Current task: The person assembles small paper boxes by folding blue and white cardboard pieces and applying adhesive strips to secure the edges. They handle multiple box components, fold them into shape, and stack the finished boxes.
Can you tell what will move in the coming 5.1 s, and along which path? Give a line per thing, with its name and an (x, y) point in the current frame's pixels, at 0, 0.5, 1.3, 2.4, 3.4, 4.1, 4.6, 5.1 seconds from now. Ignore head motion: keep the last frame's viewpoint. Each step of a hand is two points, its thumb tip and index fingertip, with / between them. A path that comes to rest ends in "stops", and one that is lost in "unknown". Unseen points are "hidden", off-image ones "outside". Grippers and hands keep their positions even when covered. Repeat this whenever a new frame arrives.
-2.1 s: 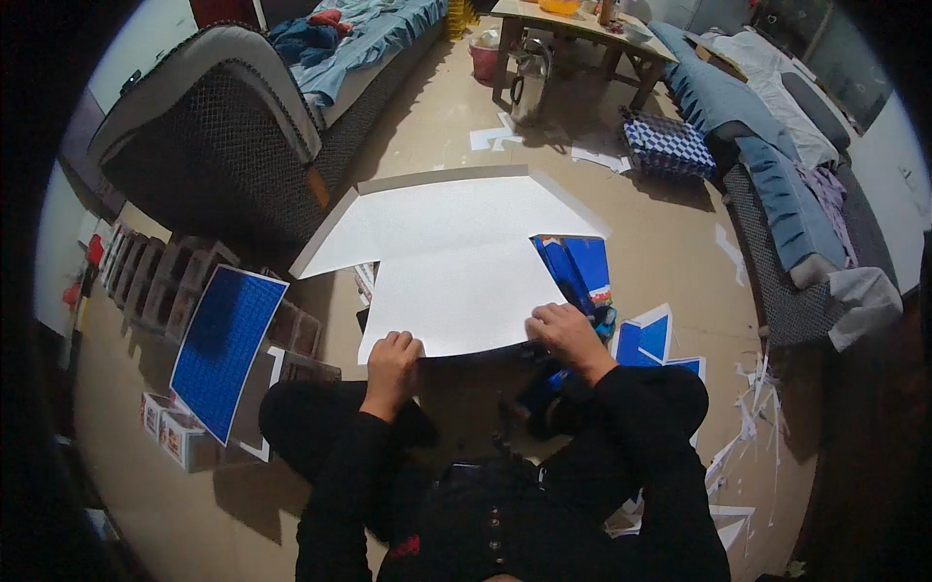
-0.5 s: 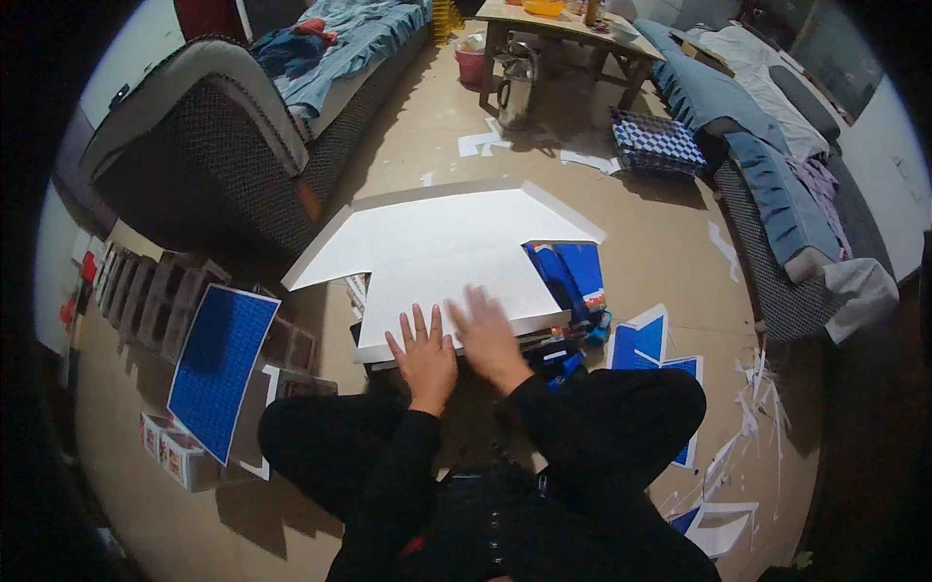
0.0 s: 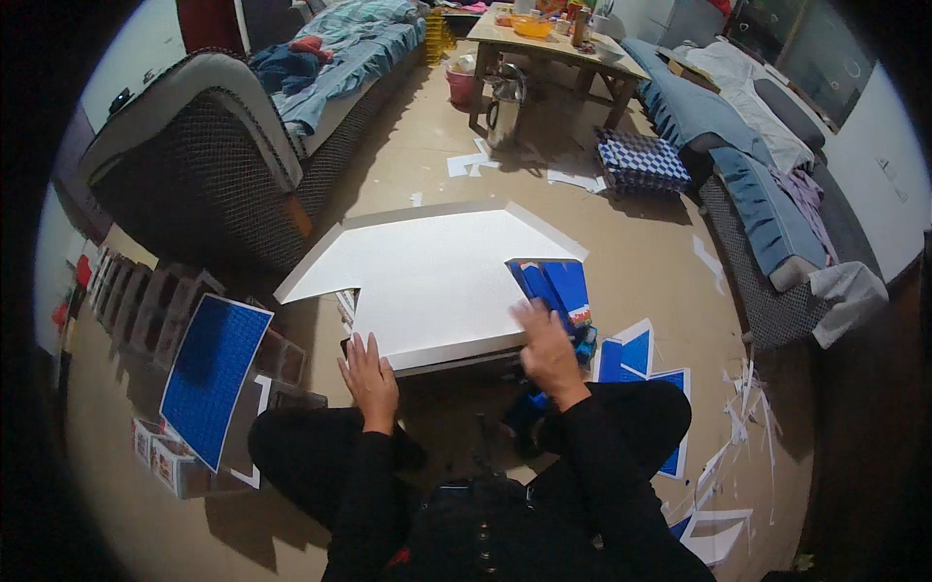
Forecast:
blue and white cardboard roof piece: (434, 284) (431, 302) (413, 312) (450, 313) (463, 306) (432, 267) (469, 291) (450, 310)
left hand: (382, 360)/(370, 336) (303, 379)/(299, 361) (324, 341)/(337, 333) (366, 339)/(359, 299) (404, 342)/(398, 332) (411, 376)/(436, 375) (479, 387)/(497, 380) (488, 382)/(502, 380)
right hand: (524, 347)/(519, 307) (504, 362)/(507, 359) (479, 279)/(468, 248) (515, 301)/(491, 283) (455, 305)/(437, 302) (488, 362)/(529, 319) (502, 380)/(540, 354) (539, 367)/(560, 331)

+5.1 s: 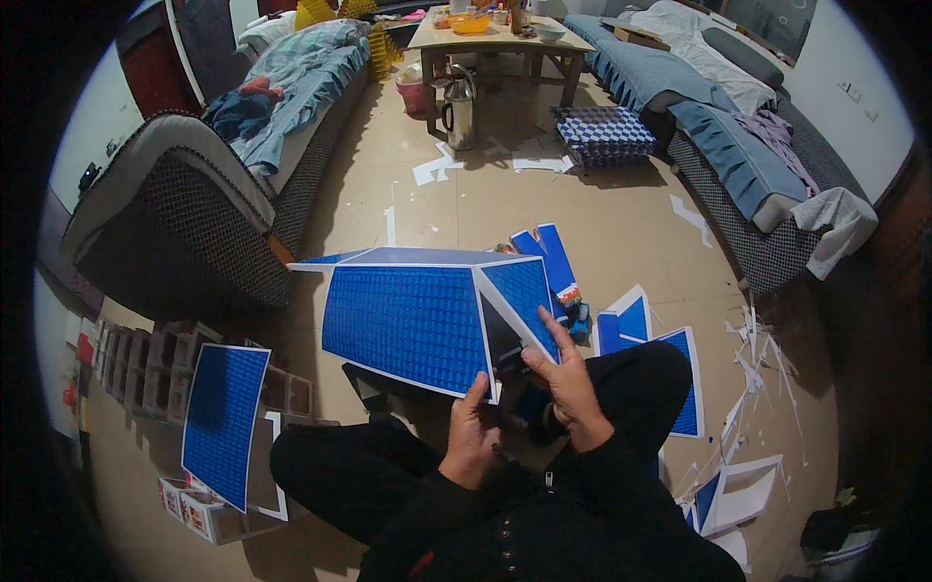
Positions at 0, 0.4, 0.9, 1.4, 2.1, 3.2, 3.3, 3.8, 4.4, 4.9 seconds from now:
blue and white cardboard roof piece: (430, 313) (438, 314) (432, 313) (416, 242) (422, 317) (415, 328) stops
left hand: (479, 375)/(493, 371) (450, 377)/(457, 374) (446, 372)/(480, 372) (426, 264)/(471, 283) (468, 356)/(499, 344) (467, 354)/(476, 341) (467, 354)/(474, 341) (452, 354)/(465, 343) (457, 353)/(470, 344) (464, 357)/(479, 346)
right hand: (526, 351)/(541, 312) (547, 337)/(546, 310) (526, 356)/(512, 331) (508, 243)/(480, 223) (503, 355)/(483, 313) (496, 358)/(471, 331) (492, 363)/(469, 335) (497, 356)/(481, 340) (496, 359)/(482, 345) (499, 360)/(489, 347)

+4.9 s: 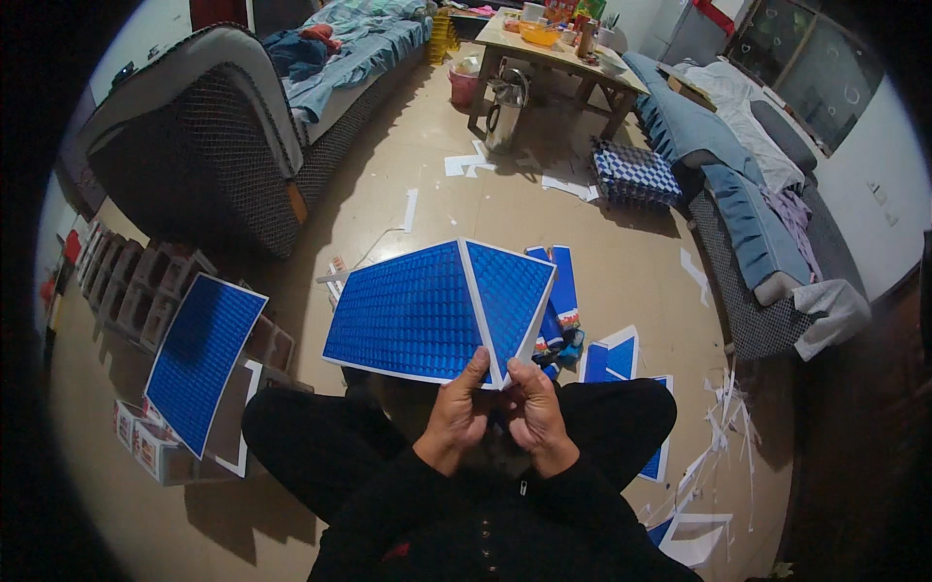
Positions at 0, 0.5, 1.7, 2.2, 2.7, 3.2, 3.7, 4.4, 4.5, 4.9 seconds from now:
blue and white cardboard roof piece: (434, 308) (437, 305) (386, 299) (388, 296) (395, 298) (409, 290) (446, 299) (438, 295) (432, 296) (427, 300)
strip of clear adhesive tape: hidden hidden hidden (558, 367) (554, 371) (558, 366) (569, 361) (511, 261) (507, 261) (504, 256)
left hand: (480, 354)/(493, 346) (474, 354)/(488, 349) (350, 361)/(334, 354) (355, 360)/(330, 351) (372, 380)/(339, 354) (379, 372)/(363, 349) (423, 355)/(410, 349) (512, 346)/(508, 328) (512, 348)/(509, 332) (520, 346)/(521, 333)
right hand: (514, 363)/(505, 349) (509, 361)/(494, 350) (563, 358)/(563, 360) (565, 364)/(562, 369) (557, 373)/(554, 379) (558, 365)/(556, 368) (573, 350)/(570, 352) (520, 252)/(518, 256) (514, 252)/(513, 256) (511, 254)/(515, 260)

